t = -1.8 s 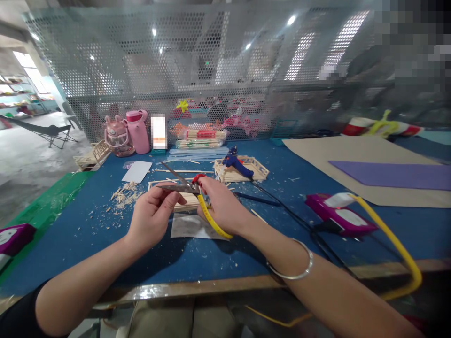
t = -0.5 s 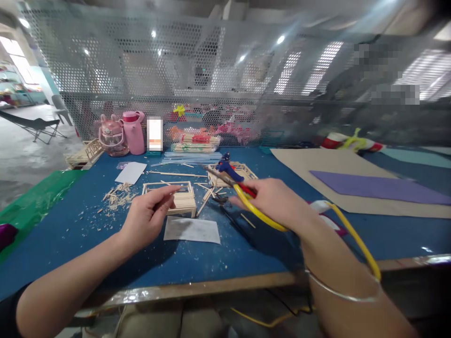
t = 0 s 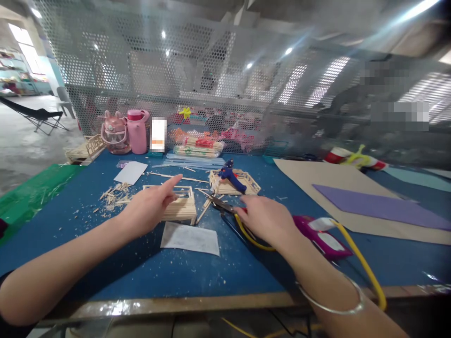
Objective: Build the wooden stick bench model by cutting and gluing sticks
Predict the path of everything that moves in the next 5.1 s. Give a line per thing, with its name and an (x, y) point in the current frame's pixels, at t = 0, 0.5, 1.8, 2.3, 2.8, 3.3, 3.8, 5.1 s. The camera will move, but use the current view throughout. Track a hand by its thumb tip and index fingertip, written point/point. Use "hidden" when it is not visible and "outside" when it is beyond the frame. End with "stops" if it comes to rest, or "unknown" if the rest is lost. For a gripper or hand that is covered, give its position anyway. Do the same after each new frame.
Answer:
scissors with red and yellow handles: (236, 213) (251, 219) stops
thin wooden stick: (177, 192) (180, 192) (167, 194) (168, 199) (167, 200) (183, 201) (182, 200) (167, 199)
wooden stick bench model: (176, 205) (176, 205) (169, 201) (168, 206) (166, 207) (172, 205) (168, 205) (166, 207)
left hand: (171, 197)/(182, 176) (173, 189)/(180, 169) (145, 184)/(143, 184) (150, 188)/(143, 186) (150, 189)/(142, 187) (181, 220)/(182, 201) (181, 218)/(181, 201) (153, 187)/(154, 181)
right hand: (232, 205)/(235, 208) (194, 187)/(195, 198) (192, 190)/(188, 195) (203, 203)/(188, 198) (192, 221)/(188, 204) (191, 221)/(189, 201) (194, 206)/(189, 198) (187, 207)/(183, 199)

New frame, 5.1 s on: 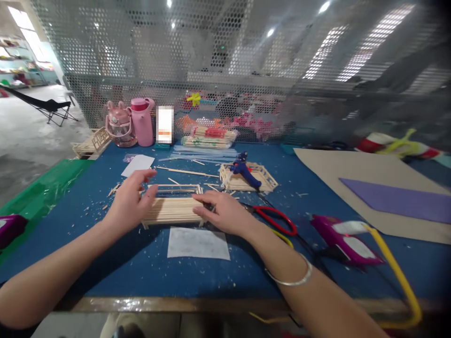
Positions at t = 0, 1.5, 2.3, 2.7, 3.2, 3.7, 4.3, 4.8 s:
scissors with red and yellow handles: (264, 218) (264, 218) (252, 214) (249, 212) (219, 187) (195, 209) stops
thin wooden stick: (174, 198) (190, 199) (192, 188) (192, 187) (160, 178) (167, 200) (170, 203) (171, 204)
left hand: (159, 187)/(160, 179) (185, 198)/(185, 203) (184, 189)/(188, 191) (189, 189)/(195, 188) (160, 183)/(168, 177) (164, 200)/(174, 195) (166, 204)/(177, 199) (166, 208)/(180, 201)
right hand: (194, 207)/(190, 197) (210, 201)/(202, 202) (256, 213)/(253, 213) (269, 229)/(256, 210) (206, 192)/(202, 169) (176, 231)/(182, 198) (175, 238)/(180, 196) (175, 241)/(182, 197)

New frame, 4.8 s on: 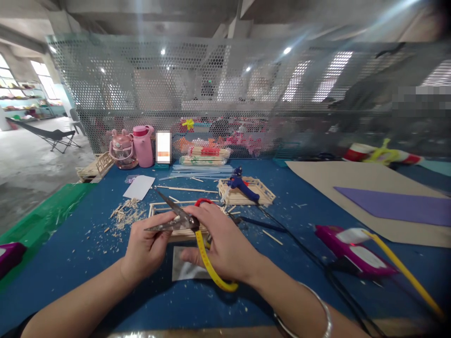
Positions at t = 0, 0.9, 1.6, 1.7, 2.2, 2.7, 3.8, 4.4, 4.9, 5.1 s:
thin wooden stick: (173, 221) (177, 228) (174, 224) (175, 226) (179, 228) (178, 224) (181, 226) (180, 227) stops
left hand: (168, 225)/(181, 217) (177, 231)/(189, 234) (170, 222)/(176, 231) (173, 222)/(179, 236) (179, 225)/(183, 241) (182, 233)/(182, 251) (174, 230)/(189, 231) (175, 231)/(184, 239) (177, 231)/(183, 245) (177, 227)/(177, 247)
right hand: (179, 258)/(183, 213) (191, 245)/(187, 226) (182, 245)/(181, 221) (182, 249)/(183, 221) (197, 239)/(184, 221) (197, 239)/(186, 217) (204, 244)/(185, 218) (203, 246)/(183, 219) (200, 245)/(184, 229) (202, 244)/(186, 229)

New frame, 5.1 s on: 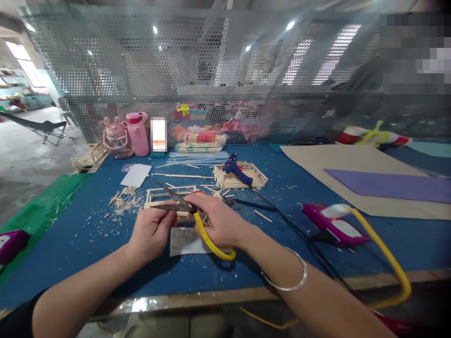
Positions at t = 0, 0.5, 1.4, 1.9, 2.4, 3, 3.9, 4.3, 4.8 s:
scissors with red and yellow handles: (196, 212) (213, 195) (247, 201) stops
thin wooden stick: (174, 209) (177, 201) (210, 223) (231, 180) (227, 199) (218, 212) (198, 215) (203, 213) (201, 220)
left hand: (174, 208)/(175, 226) (176, 206)/(183, 199) (177, 201)/(169, 206) (192, 226)/(193, 234) (191, 213)/(197, 211) (187, 221)/(197, 218) (191, 244)/(190, 247) stops
right hand: (198, 223)/(182, 210) (215, 202)/(205, 189) (201, 230)/(184, 208) (212, 189)/(209, 200) (210, 219)/(211, 229) (205, 229)/(200, 233) (197, 232)/(198, 240) stops

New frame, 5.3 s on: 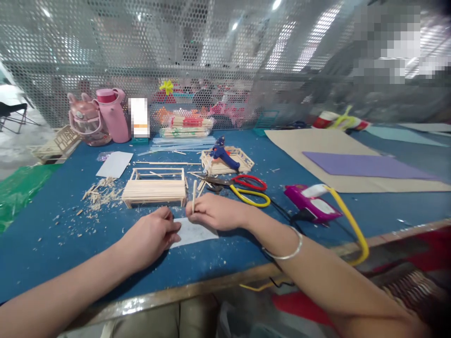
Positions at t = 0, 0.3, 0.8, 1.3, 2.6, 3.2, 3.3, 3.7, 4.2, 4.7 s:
thin wooden stick: (194, 198) (187, 200) (199, 183) (199, 191) (198, 198) (193, 199) (203, 196) (197, 198) (205, 182) (198, 192)
left hand: (178, 232)/(179, 236) (178, 233)/(177, 238) (176, 217)/(175, 224) (170, 221)/(168, 223) (178, 236)/(174, 238) (177, 239)/(173, 240) (176, 237)/(175, 238) (176, 237)/(175, 238) (184, 235)/(184, 228) (183, 224)/(191, 226)
right hand: (186, 219)/(187, 226) (184, 219)/(185, 225) (186, 200)/(188, 210) (183, 213)/(186, 219) (188, 217)/(193, 225) (184, 218)/(190, 224) (187, 218)/(193, 225) (186, 218)/(193, 225) (189, 200)/(194, 202) (185, 210)/(186, 210)

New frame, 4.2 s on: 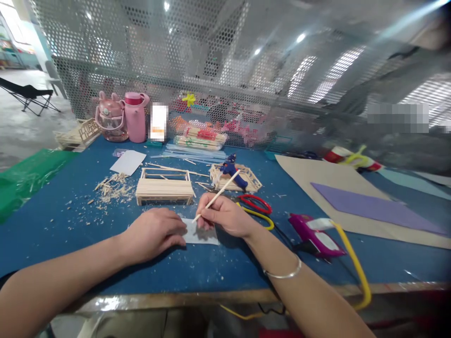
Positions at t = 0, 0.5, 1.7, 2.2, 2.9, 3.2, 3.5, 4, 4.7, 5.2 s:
thin wooden stick: (216, 195) (209, 203) (195, 213) (204, 216) (196, 175) (167, 174) (164, 178) (169, 185) stops
wooden stick bench model: (166, 187) (166, 187) (166, 187) (166, 187) (166, 187) (166, 187) (166, 185) (168, 192) (171, 194) (172, 195)
left hand: (188, 242)/(187, 235) (189, 231)/(196, 235) (182, 241)/(180, 232) (181, 241)/(181, 231) (135, 168)/(141, 164) (142, 173)/(143, 179) (147, 176)/(147, 182) (150, 180)/(151, 185) (151, 181)/(150, 188) (154, 183)/(153, 188)
right hand: (199, 210)/(202, 212) (195, 218)/(193, 219) (191, 233)/(194, 242) (194, 238)/(199, 246) (211, 190)/(208, 196) (197, 178)/(195, 182) (189, 179)/(186, 181) (220, 176)/(216, 178) (192, 185)/(190, 191) (195, 188)/(189, 191)

